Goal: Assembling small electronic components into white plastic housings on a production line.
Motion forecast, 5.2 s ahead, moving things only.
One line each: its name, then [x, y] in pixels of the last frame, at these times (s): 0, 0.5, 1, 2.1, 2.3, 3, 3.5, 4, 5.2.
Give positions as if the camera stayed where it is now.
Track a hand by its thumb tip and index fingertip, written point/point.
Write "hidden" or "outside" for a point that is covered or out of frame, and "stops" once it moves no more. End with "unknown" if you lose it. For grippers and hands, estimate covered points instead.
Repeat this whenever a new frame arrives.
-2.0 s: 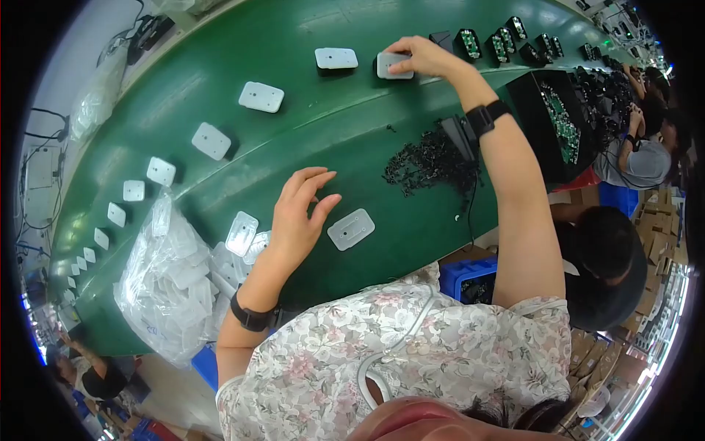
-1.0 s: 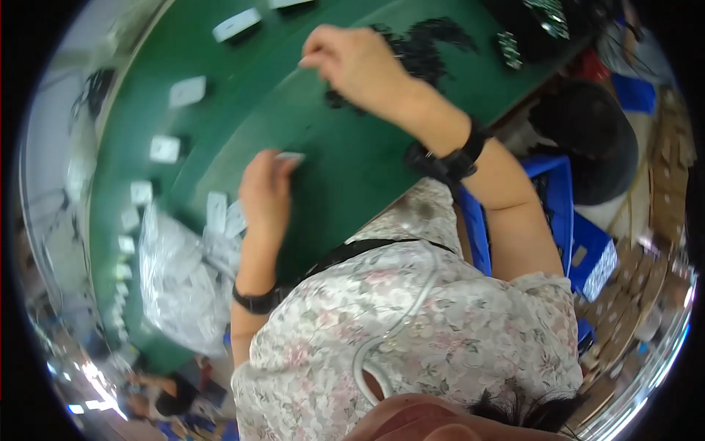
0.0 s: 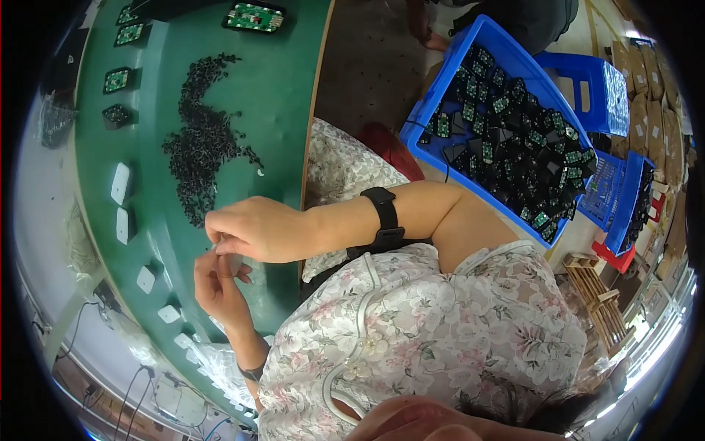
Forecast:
white plastic cover: [217, 248] [225, 242] [228, 228] [237, 244] [252, 246] [222, 279] [248, 258] [231, 259] hidden
black housing with circuit board: [254, 17] [254, 17] [254, 17] [254, 17] [254, 17] [254, 17] [254, 17] [260, 9] [224, 266]
small black plastic pin: hidden [226, 243] [242, 228] [251, 240] [261, 246] [222, 277] [248, 255] hidden hidden
left hand: [221, 256]/[218, 248] [232, 246]/[225, 231] [242, 237]/[243, 228] [250, 244]/[252, 241] [260, 252]/[261, 246] [208, 283]/[208, 275] [227, 255]/[230, 247] [237, 249]/[205, 252] [245, 268]/[225, 247]
right hand: [222, 250]/[221, 239] [235, 244]/[240, 233] [249, 224]/[249, 218] [253, 236]/[243, 218] [264, 247]/[267, 228] [247, 241]/[222, 248] [277, 185]/[238, 195] [266, 20]/outside [251, 235]/[223, 238]

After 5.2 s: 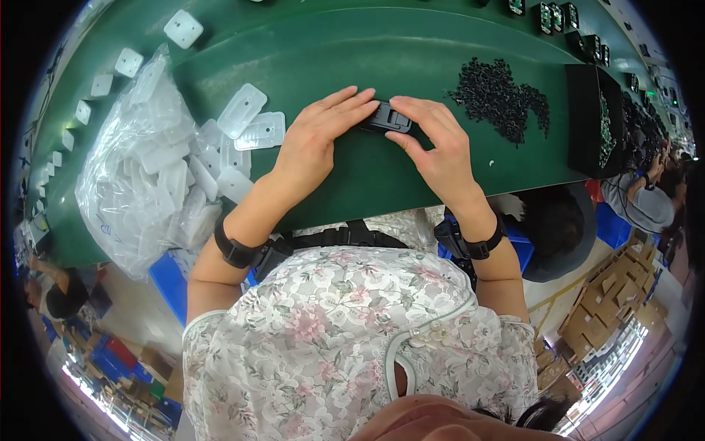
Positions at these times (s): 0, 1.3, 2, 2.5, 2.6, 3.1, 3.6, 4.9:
black housing with circuit board: [384, 117] outside [351, 2] stops
white plastic cover: [241, 110] [241, 110] [267, 114] [275, 108] [319, 118] [402, 114] [417, 119] [407, 118]
small black plastic pin: hidden hidden hidden hidden hidden [437, 106] [422, 118] [401, 111]
left hand: [331, 123]/[372, 100] [297, 99]/[277, 57] [264, 135]/[265, 91] [261, 99]/[249, 100] [305, 109]/[293, 103] [395, 114]/[404, 104] [408, 112]/[413, 100] [381, 97]/[388, 95]
right hand: [396, 133]/[396, 103] outside outside [451, 105]/[454, 94] [447, 99]/[451, 95] [444, 104]/[442, 101] [431, 125]/[441, 127] [410, 128]/[424, 116]

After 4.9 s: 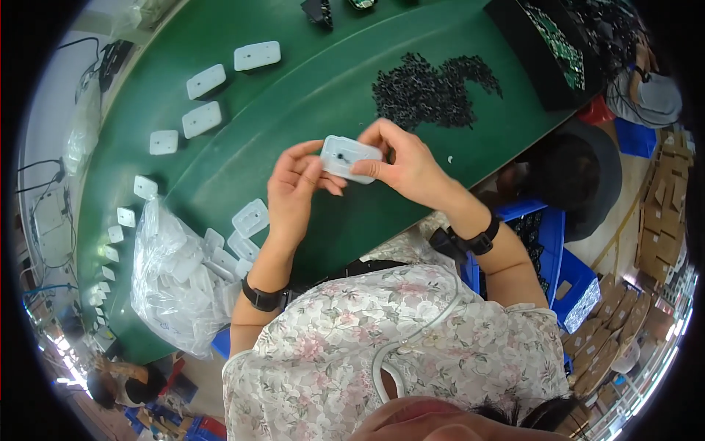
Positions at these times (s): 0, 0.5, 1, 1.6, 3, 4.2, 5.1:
white plastic cover: [350, 159] [333, 158] [309, 149] hidden [310, 75] [237, 70] [237, 70]
black housing with circuit board: [317, 11] [336, 9] [374, 157] [323, 163] [312, 89] [240, 81] [240, 81]
white plastic cover: [250, 218] [250, 218] [250, 218] [250, 218] [250, 218] [250, 218] [256, 200]
small black plastic pin: [340, 157] [330, 152] [311, 145] hidden hidden hidden hidden
left hand: [317, 155]/[325, 148] [321, 148]/[308, 135] [308, 168]/[297, 135] [306, 179]/[305, 142] [310, 150]/[288, 121] [408, 121]/[398, 113] [259, 208]/[249, 177]
right hand: [353, 167]/[364, 149] [327, 2]/[327, 1] [395, 163]/[364, 127] [353, 155]/[331, 135] [323, 61]/[325, 44] outside [390, 106]/[387, 90]

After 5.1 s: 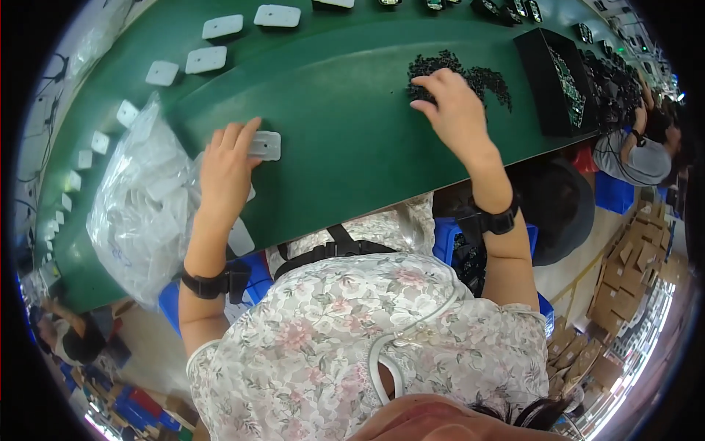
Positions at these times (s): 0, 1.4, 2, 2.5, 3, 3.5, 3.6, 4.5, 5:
white plastic cover: [260, 146] [365, 140] [353, 125] [357, 123] [363, 143] [338, 119] [309, 117] [328, 126] hidden
black housing with circuit board: [389, 2] [389, 2] [389, 2] [389, 2] [389, 2] [389, 2] [389, 2] [386, 138] [327, 126]
small black plastic pin: hidden [368, 126] [355, 138] [353, 136] [360, 144] [327, 122] [307, 119] [329, 119] hidden
left hand: [254, 158]/[256, 122] [361, 132]/[364, 123] [344, 137]/[346, 125] [351, 143]/[354, 139] [350, 145]/[353, 144] [309, 118]/[317, 111] [293, 104]/[298, 98] [309, 137]/[324, 102] [294, 144]/[318, 110]
right hand: [419, 96]/[422, 79] [375, 125]/[376, 115] [371, 141]/[374, 136] [360, 137]/[367, 137] [370, 144]/[386, 121] [357, 107]/[372, 90] [369, 14]/outside [398, 153]/[396, 122] [352, 136]/[335, 109]

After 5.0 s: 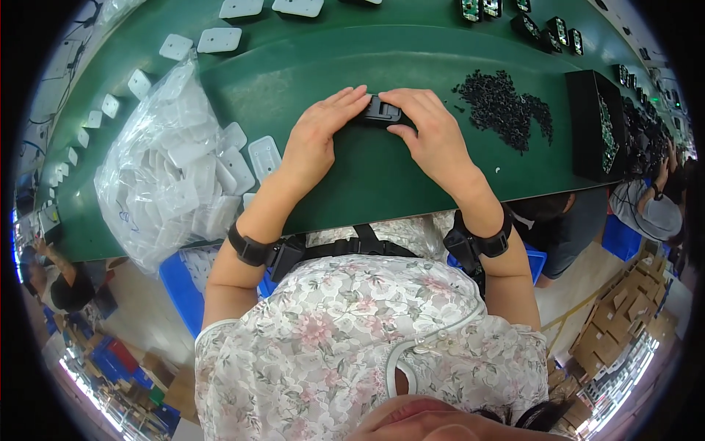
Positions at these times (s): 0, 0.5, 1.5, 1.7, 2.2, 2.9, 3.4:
black housing with circuit board: [380, 110] [389, 99] [432, 2] [376, 4] stops
white plastic cover: [264, 159] [264, 159] [283, 180] [281, 186] [339, 125] [378, 135] [387, 133]
small black plastic pin: hidden hidden hidden hidden hidden [429, 111] [389, 125]
left hand: [333, 123]/[365, 94] [366, 118]/[369, 83] [285, 182]/[279, 139] [283, 185]/[275, 154] [333, 127]/[323, 103] [369, 126]/[371, 111] [380, 126]/[384, 115]
right hand: [394, 127]/[384, 96] [401, 115]/[400, 77] [434, 3]/outside outside [459, 115]/[465, 106] [435, 111]/[434, 106] [400, 123]/[405, 122]

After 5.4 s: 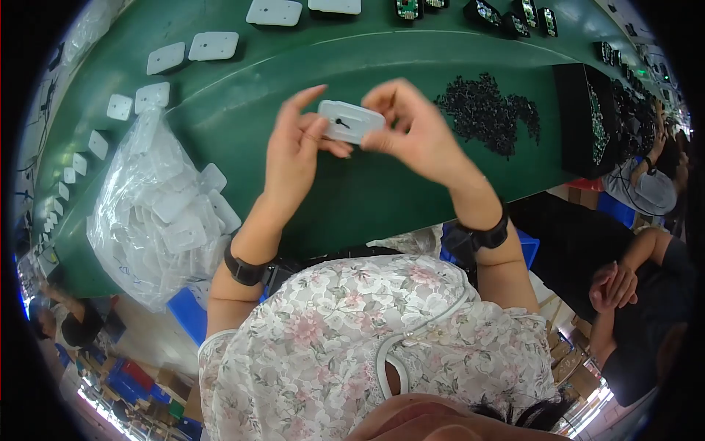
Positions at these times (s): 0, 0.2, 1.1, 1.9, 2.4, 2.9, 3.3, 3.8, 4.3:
white plastic cover: [350, 122] [334, 129] [320, 111] [323, 122] [336, 118] [350, 114] [361, 111] outside hidden
black housing with circuit board: [409, 9] [409, 9] [419, 67] [343, 122] [336, 125] [337, 125] [351, 104] outside hidden
small black plastic pin: [340, 121] [323, 123] [317, 106] hidden hidden hidden hidden hidden hidden
left hand: [321, 115]/[327, 92] [308, 110]/[309, 105] [344, 136]/[316, 110] [304, 132]/[318, 85] [298, 147]/[329, 111] [296, 149]/[327, 113] [339, 125]/[333, 95] [290, 137]/[282, 101] [286, 240]/[280, 200]
right hand: [361, 130]/[376, 110] outside [425, 66]/[437, 33] [369, 125]/[359, 99] [367, 134]/[350, 112] [368, 140]/[350, 115] [369, 114]/[363, 81] outside outside

